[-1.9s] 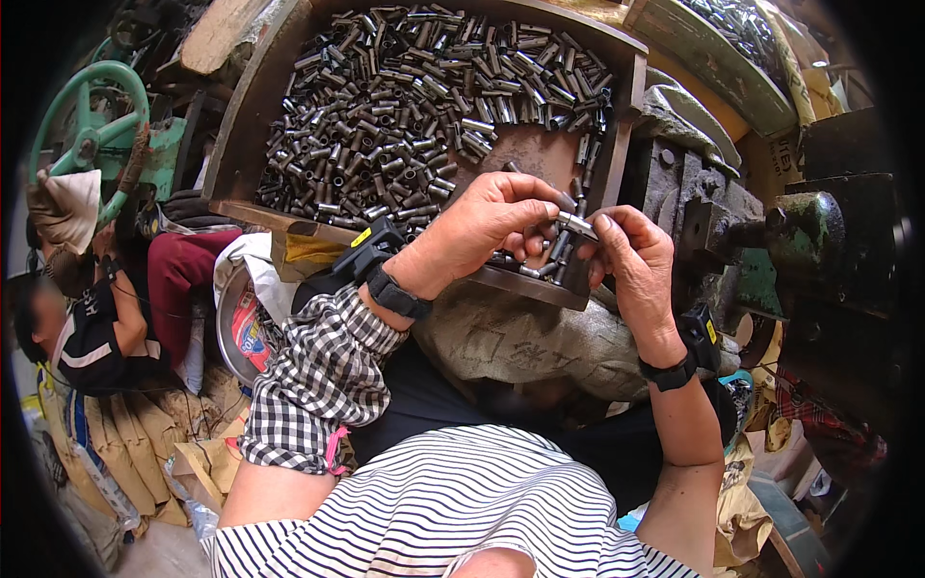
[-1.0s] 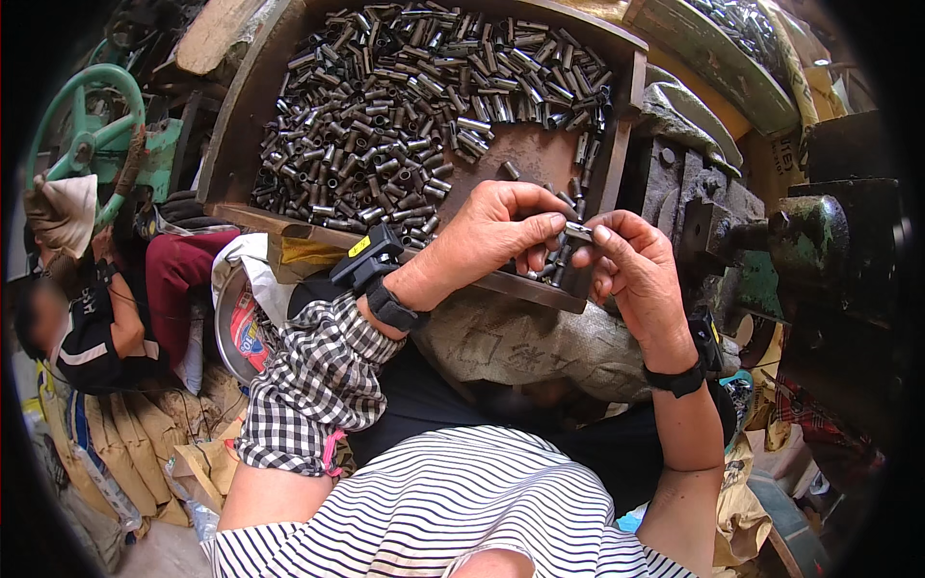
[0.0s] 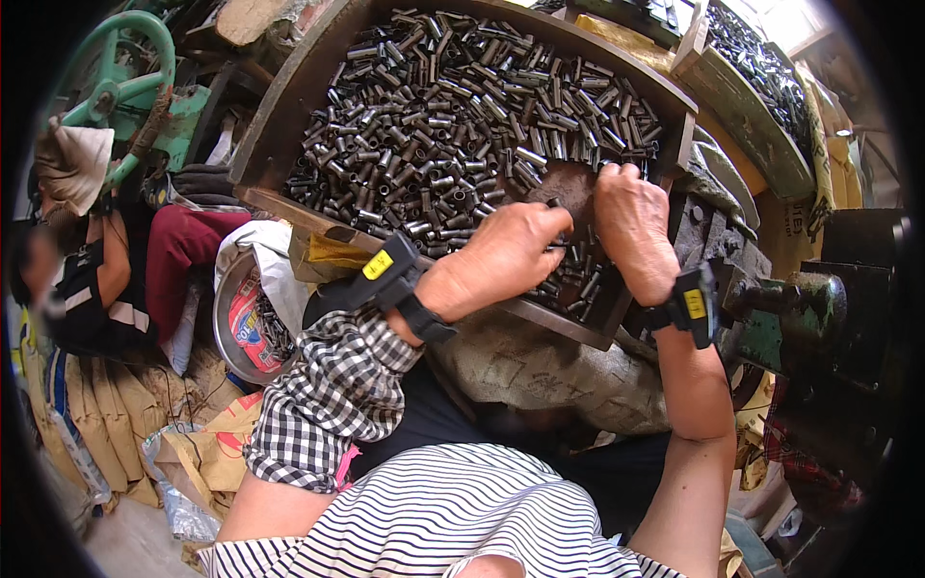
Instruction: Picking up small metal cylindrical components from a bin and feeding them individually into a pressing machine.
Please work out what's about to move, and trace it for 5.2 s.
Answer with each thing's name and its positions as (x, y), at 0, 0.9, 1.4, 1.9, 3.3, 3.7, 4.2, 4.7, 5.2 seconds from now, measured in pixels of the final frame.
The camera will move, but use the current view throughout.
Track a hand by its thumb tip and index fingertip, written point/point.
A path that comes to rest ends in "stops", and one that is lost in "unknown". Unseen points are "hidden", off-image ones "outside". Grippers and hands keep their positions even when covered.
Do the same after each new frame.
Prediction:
bunch of small metal tubes: (554, 210) (570, 228) (580, 240) (583, 240) (607, 281) (543, 189) (554, 210) (563, 229) (580, 239)
left hand: (555, 246)/(557, 231) (548, 254)/(538, 239) (602, 256)/(593, 251) (604, 254)/(601, 245) (586, 285)/(625, 255) (549, 195)/(556, 186) (528, 249)/(524, 236) (561, 238)/(557, 224) (600, 258)/(604, 253)
right hand: (615, 191)/(617, 181) (603, 258)/(609, 239) (622, 286)/(621, 266) (626, 284)/(624, 276) (617, 272)/(621, 252) (595, 282)/(596, 274) (603, 295)/(620, 284) (618, 285)/(617, 277) (628, 279)/(618, 278)

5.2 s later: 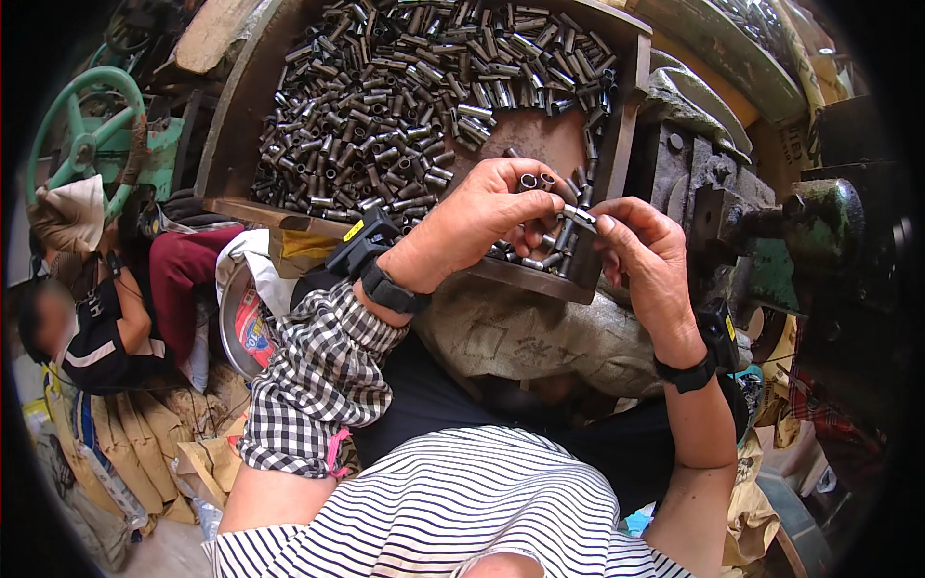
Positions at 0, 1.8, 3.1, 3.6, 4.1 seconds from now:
green press handwheel with red plaid cloth: (841, 412) (890, 343) (864, 440) (860, 444) (856, 449)
bunch of small metal tubes: (538, 184) (586, 225) (690, 192) (667, 189) (686, 196)
left hand: (563, 200)/(570, 195) (601, 235)/(596, 224) (703, 213)/(698, 210) (684, 211)/(675, 194) (696, 210)/(696, 200)
right hand: (602, 221)/(593, 222) (842, 430)/(856, 421) unknown

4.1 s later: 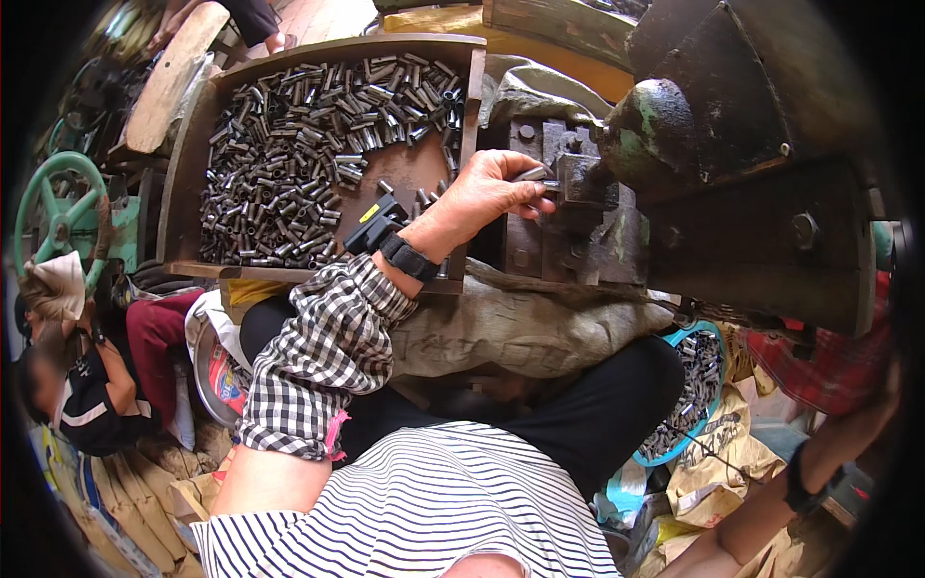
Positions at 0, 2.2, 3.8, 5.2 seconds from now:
green press handwheel with red plaid cloth: (827, 361) (789, 339) stops
left hand: (546, 185)/(551, 177) (322, 234)/(317, 215) (398, 222)/(396, 211) (435, 210)/(442, 219)

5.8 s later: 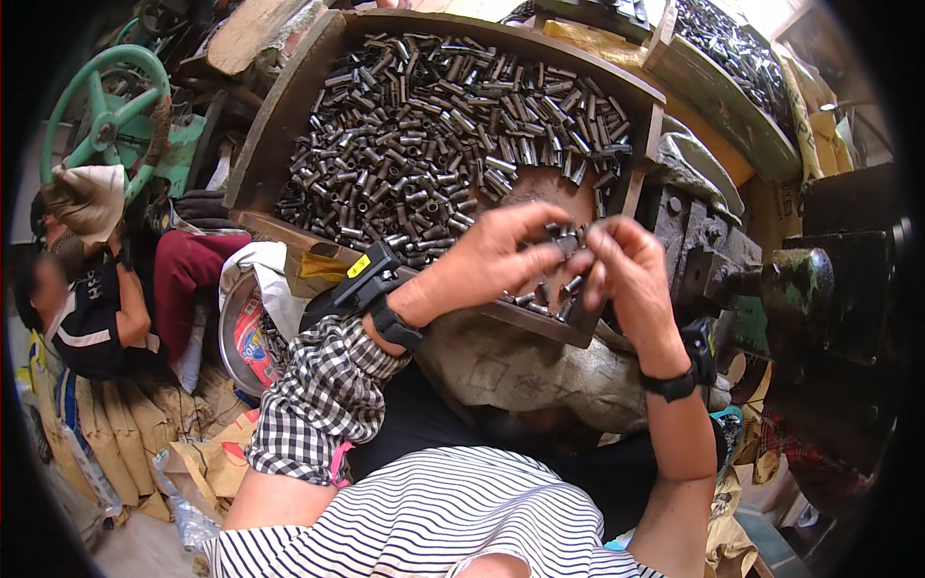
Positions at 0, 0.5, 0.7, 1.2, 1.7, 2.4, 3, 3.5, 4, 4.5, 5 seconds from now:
bunch of small metal tubes: (565, 243) (560, 243) (558, 243) (554, 243) (570, 267) (563, 254) (566, 252) (572, 256) (562, 240) stops
small metal tube: hidden hidden hidden (588, 278) (601, 265) (599, 270) (601, 273) (588, 289) (601, 280) (608, 266) (602, 265)
left hand: (560, 255)/(571, 225) (527, 234)/(536, 213) (527, 230)/(536, 220) (569, 256)/(563, 248) (593, 285)/(586, 282) (588, 276)/(584, 274) (590, 271)/(588, 272) (595, 271)/(592, 277) (588, 245)/(581, 256) (583, 249)/(590, 250) (586, 253)/(590, 255)
right hand: (591, 236)/(592, 242) (591, 169)/(597, 165) (590, 211)/(595, 202) (593, 284)/(600, 275) (610, 271)/(610, 266) (612, 272)/(601, 267) (609, 275)/(603, 270) (595, 288)/(600, 249) (613, 276)/(615, 266) (628, 267)/(628, 262) (629, 267)/(627, 263)

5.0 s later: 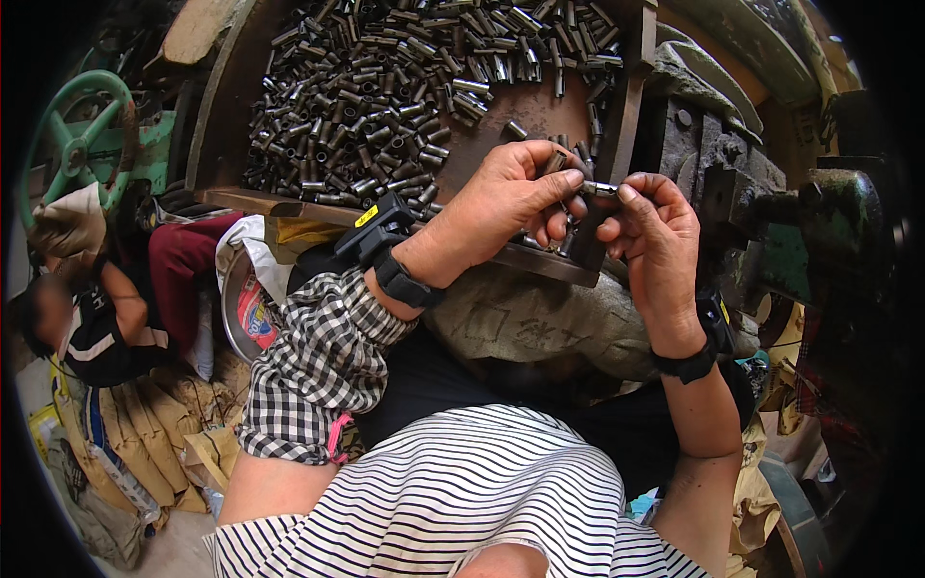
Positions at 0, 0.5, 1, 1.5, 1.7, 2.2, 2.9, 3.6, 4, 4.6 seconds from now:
bunch of small metal tubes: (555, 163) (595, 198) (546, 163) (547, 165) (547, 165) (548, 167) (549, 166) (548, 197) (542, 202) (505, 165)
small metal tube: hidden hidden hidden hidden hidden (590, 200) (590, 195) (591, 216) (572, 227) hidden
left hand: (578, 174)/(584, 177) (579, 207)/(592, 174) (549, 184)/(563, 157) (522, 198)/(519, 179) (524, 193)/(521, 179) (565, 182)/(560, 172) (574, 187)/(579, 181) (579, 228)/(582, 206) (570, 229)/(566, 219) (519, 176)/(519, 167)
right hand: (632, 188)/(630, 184) (618, 196)/(620, 194) (592, 182)/(596, 177) (579, 196)/(573, 187) (580, 193)/(579, 178) (604, 206)/(601, 196) (619, 195)/(609, 194) (616, 209)/(620, 208) (591, 227)/(595, 224) (773, 490)/(798, 472)

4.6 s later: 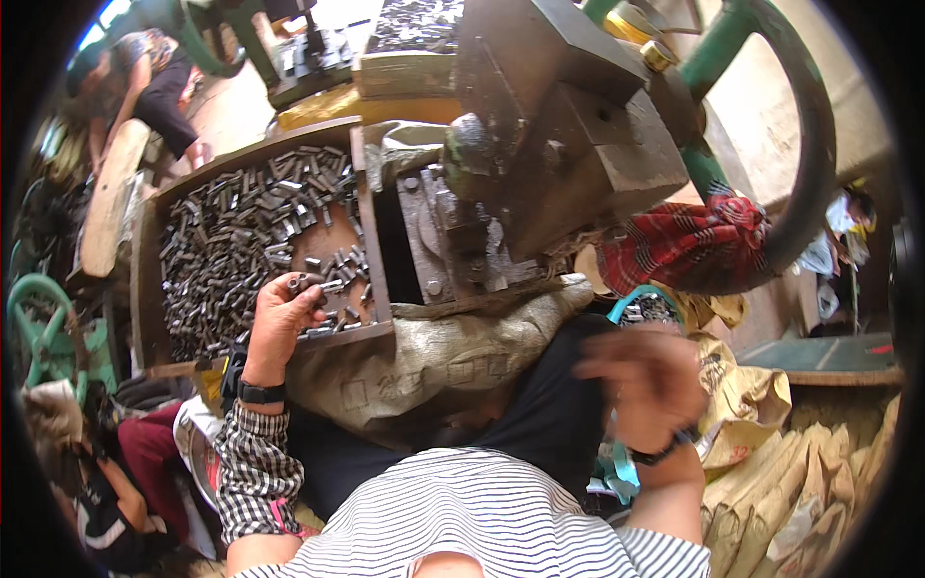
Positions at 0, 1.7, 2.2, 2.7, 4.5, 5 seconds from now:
green press handwheel with red plaid cloth: (730, 188) (711, 242) (723, 247) (732, 251) hidden (712, 267)
bunch of small metal tubes: (308, 285) (434, 210) (415, 224) (431, 216) (446, 220) (437, 222)
left hand: (317, 286)/(319, 281) (450, 217)/(451, 213) (431, 231)/(428, 219) (440, 222)/(446, 212) (442, 215)/(446, 212) (424, 224)/(424, 220)
right hand: (609, 364)/(624, 332) (789, 211)/(825, 171) unknown

